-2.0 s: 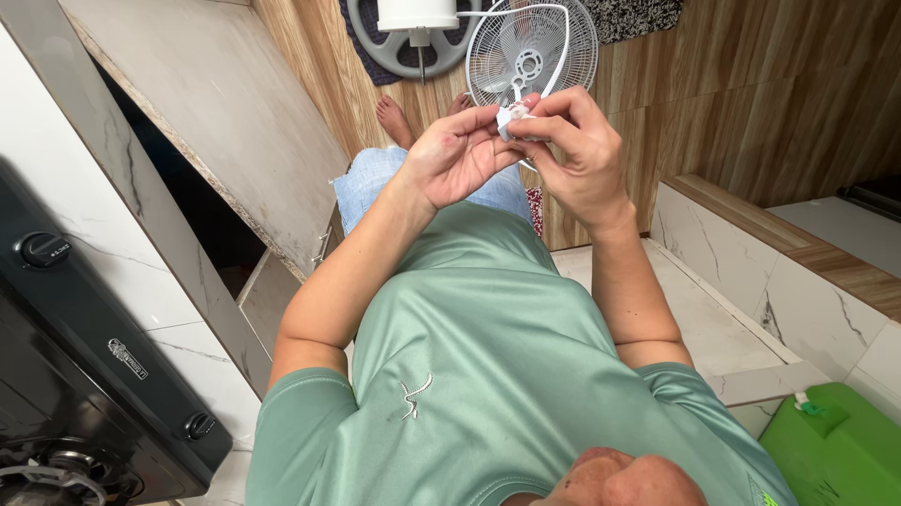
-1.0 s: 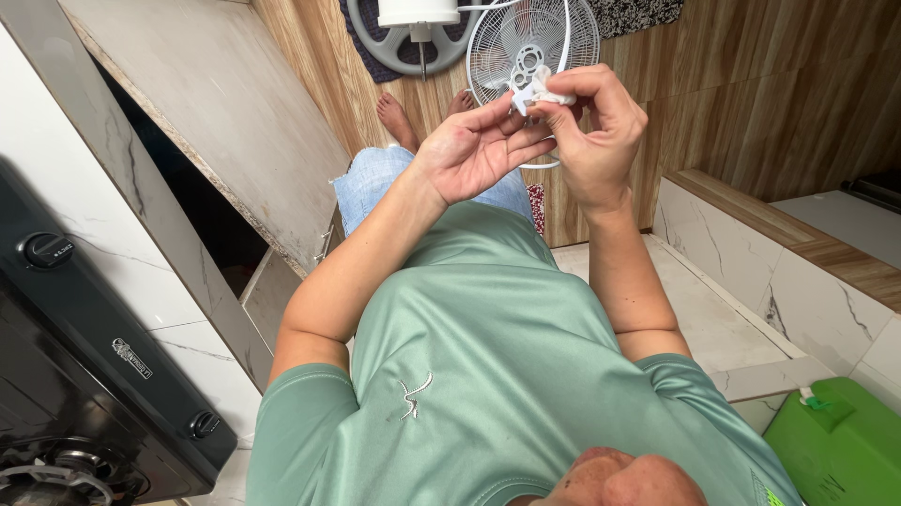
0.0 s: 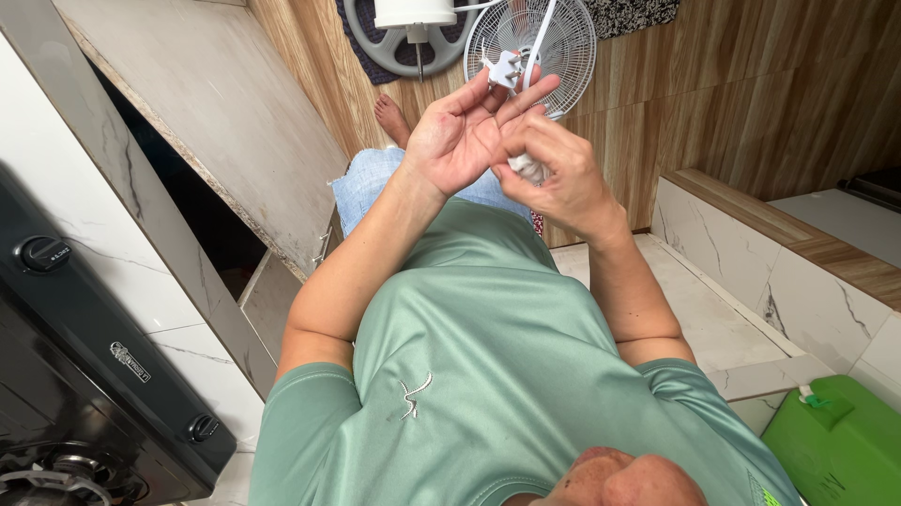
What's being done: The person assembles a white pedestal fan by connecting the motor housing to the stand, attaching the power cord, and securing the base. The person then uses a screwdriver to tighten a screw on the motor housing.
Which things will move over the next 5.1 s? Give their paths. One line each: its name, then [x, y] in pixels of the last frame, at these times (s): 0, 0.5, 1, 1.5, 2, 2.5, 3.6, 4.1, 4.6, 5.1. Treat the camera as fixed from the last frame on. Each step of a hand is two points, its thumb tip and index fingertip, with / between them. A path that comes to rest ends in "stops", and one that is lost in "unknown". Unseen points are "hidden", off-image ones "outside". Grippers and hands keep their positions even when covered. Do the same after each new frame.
white pedestal fan with motor housing: [414, 13] [414, 13] [414, 13] [414, 13] [414, 13] [414, 13] [414, 13] [414, 13] [437, 20] [434, 21]
white power cord with plug: [505, 70] [513, 84] [500, 126] [458, 58] outside [358, 11] outside outside hidden hidden
small white cleaning wipe: [528, 167] [547, 92] [558, 91] [537, 123] [620, 38] [495, 6] outside outside outside outside
left hand: [479, 69]/[513, 66] [488, 84]/[524, 81] [506, 119]/[513, 141] [421, 62]/[434, 81] outside/[223, 2] [302, 15]/[315, 21] outside outside [482, 16]/outside [480, 16]/outside
right hand: [500, 170]/[504, 159] [535, 110]/[554, 65] [555, 81]/[544, 71] [533, 125]/[529, 132] [598, 32]/[603, 44] [506, 2]/outside outside outside outside outside

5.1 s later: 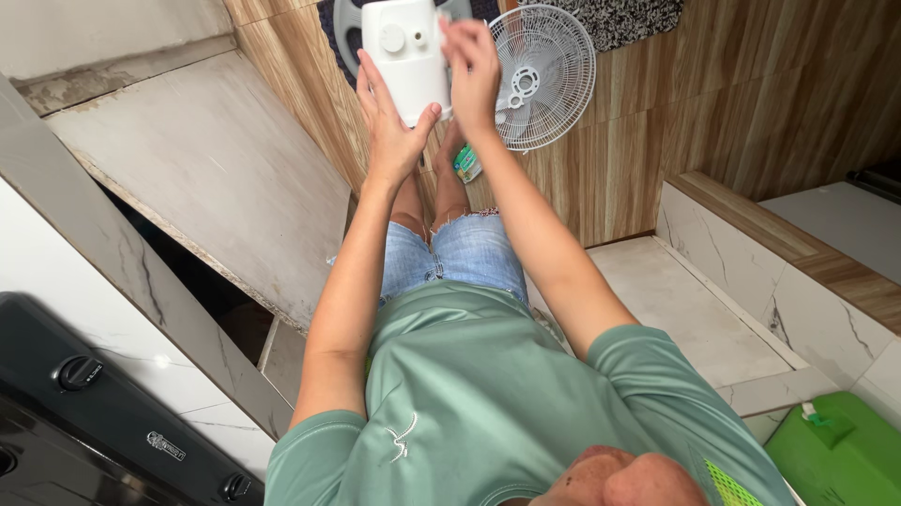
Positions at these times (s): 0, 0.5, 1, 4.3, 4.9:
white pedestal fan with motor housing: [407, 62] [413, 64] [432, 57] hidden hidden
small white cleaning wipe: [443, 24] [453, 99] [441, 137] hidden [426, 73]
left hand: [440, 106]/[356, 52] [433, 105]/[356, 56] [402, 85]/[365, 53] unknown
right hand: [449, 49]/[440, 27] [453, 90]/[448, 82] [433, 129]/[420, 122] [421, 72]/[432, 73] [418, 77]/[419, 78]

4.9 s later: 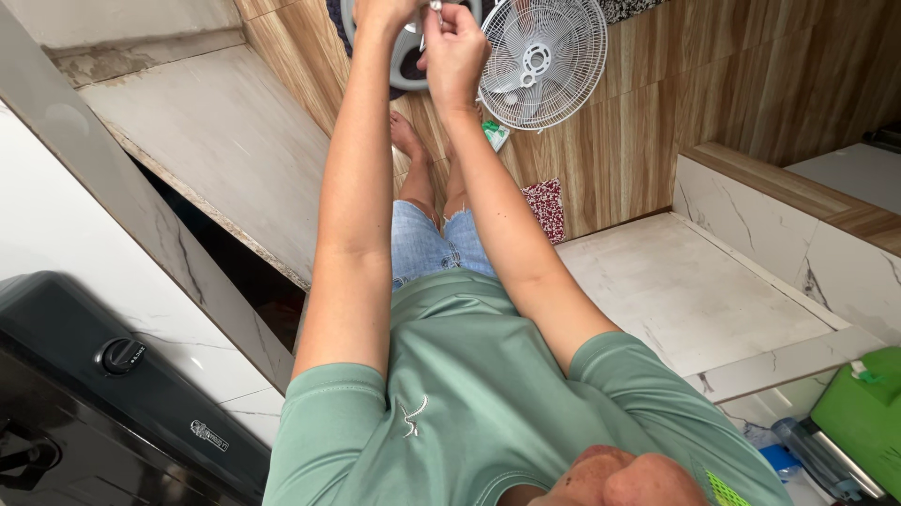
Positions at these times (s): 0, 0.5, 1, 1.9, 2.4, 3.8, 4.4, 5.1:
white pedestal fan with motor housing: hidden [427, 10] [444, 12] [442, 14] [444, 18] [437, 23] [440, 22] [445, 33]
small white cleaning wipe: [435, 7] [446, 12] hidden hidden hidden hidden [464, 52] [433, 66]
right hand: [427, 10]/[428, 15] [453, 12]/[455, 11] [457, 46]/[448, 44] [451, 64]/[440, 54] [456, 52]/[451, 54] [456, 46]/[448, 35] [474, 40]/[477, 36] [397, 59]/[402, 49]

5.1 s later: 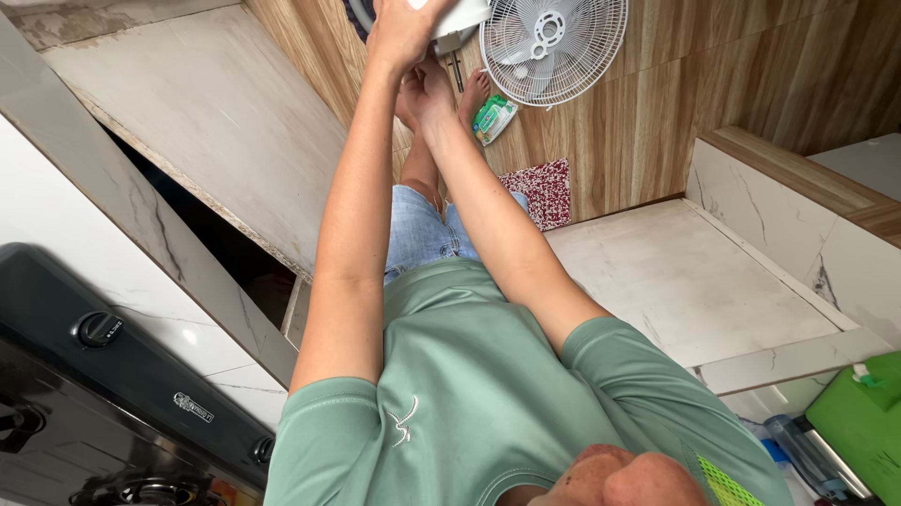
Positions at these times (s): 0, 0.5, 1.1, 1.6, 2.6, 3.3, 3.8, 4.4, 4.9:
white pedestal fan with motor housing: [456, 14] [445, 16] [441, 4] [399, 21] [436, 18] [410, 34] [408, 23] [424, 13] [418, 53]
small white cleaning wipe: [442, 48] [418, 58] [436, 42] hidden hidden hidden hidden hidden hidden
left hand: outside outside outside [431, 72]/[399, 24] [386, 5]/outside unknown
right hand: [404, 40]/[409, 29] [419, 47]/[414, 40] [436, 33]/[438, 25] outside outside [425, 6]/outside [418, 7]/outside [419, 1]/outside outside

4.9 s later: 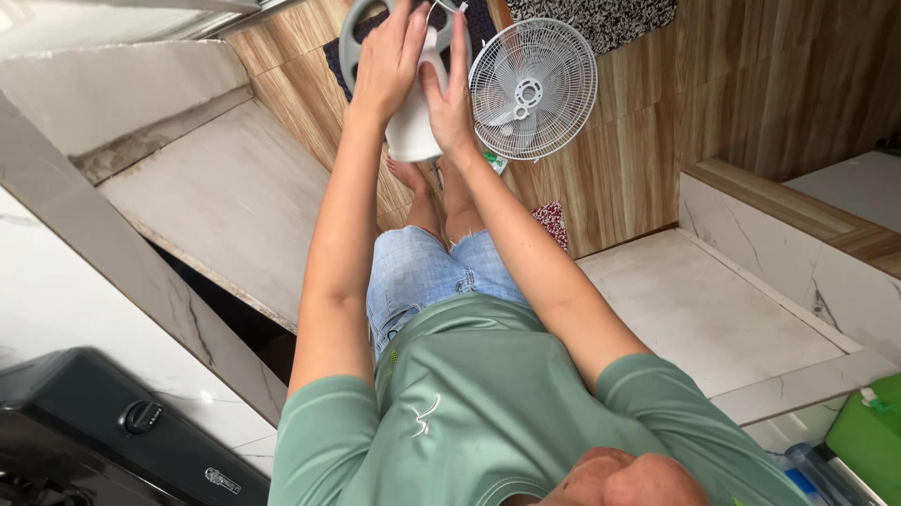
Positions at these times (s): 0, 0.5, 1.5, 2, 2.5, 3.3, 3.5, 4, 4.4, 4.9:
small white cleaning wipe: hidden hidden hidden [425, 94] [427, 86] [432, 90] [428, 104] [434, 89] [418, 93] [416, 74]
left hand: [420, 17]/outside [428, 97]/[342, 67] [419, 98]/[344, 70] [418, 97]/[340, 71] [415, 94]/[337, 70] [417, 99]/[342, 74] stops
right hand: [426, 63]/[452, 19] [433, 114]/[426, 83] [430, 104]/[424, 96] [432, 103]/[424, 96] [428, 106]/[422, 100] [438, 122]/[426, 114] [434, 117]/[429, 108] [435, 104]/[430, 91] [432, 110]/[424, 91] [415, 70]/[414, 79]

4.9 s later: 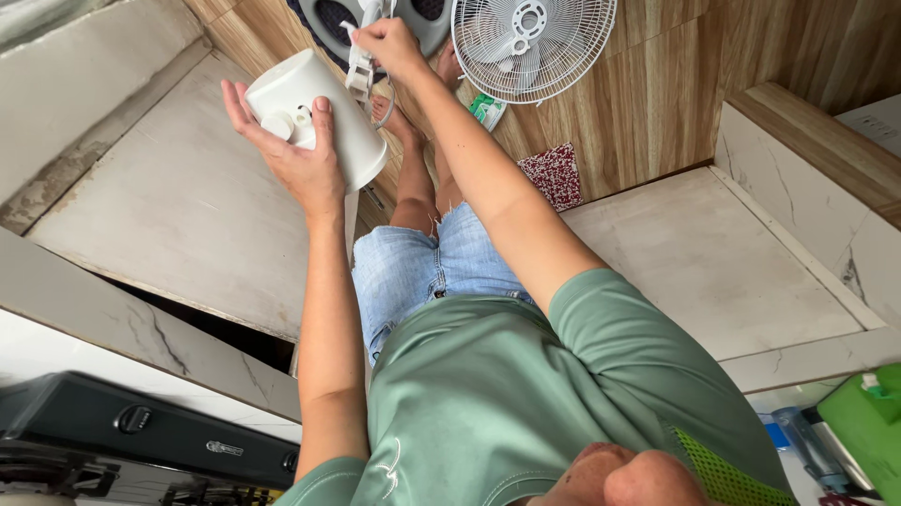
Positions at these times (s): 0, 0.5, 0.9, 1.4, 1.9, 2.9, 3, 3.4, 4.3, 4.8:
white pedestal fan with motor housing: [317, 121] [315, 122] [315, 123] [315, 122] [317, 126] [364, 213] stops
small white cleaning wipe: [355, 34] [367, 64] [358, 57] [359, 59] [377, 53] [381, 99] [379, 106] [391, 103] [417, 95] [414, 89]
left hand: [323, 100]/[226, 89] [320, 99]/[222, 89] [323, 101]/[225, 91] [319, 101]/[223, 92] [348, 114]/[220, 107] [412, 225]/[328, 222] [414, 226]/[329, 223] [420, 225]/[334, 225] stops
right hand: [351, 29]/[355, 39] [368, 60]/[365, 64] [374, 66]/[358, 58] [378, 68]/[361, 59] [372, 62]/[367, 60] [373, 94]/[373, 90] [374, 102]/[373, 98] [377, 124]/[376, 122] [393, 78]/[391, 74] [405, 77]/[398, 79]

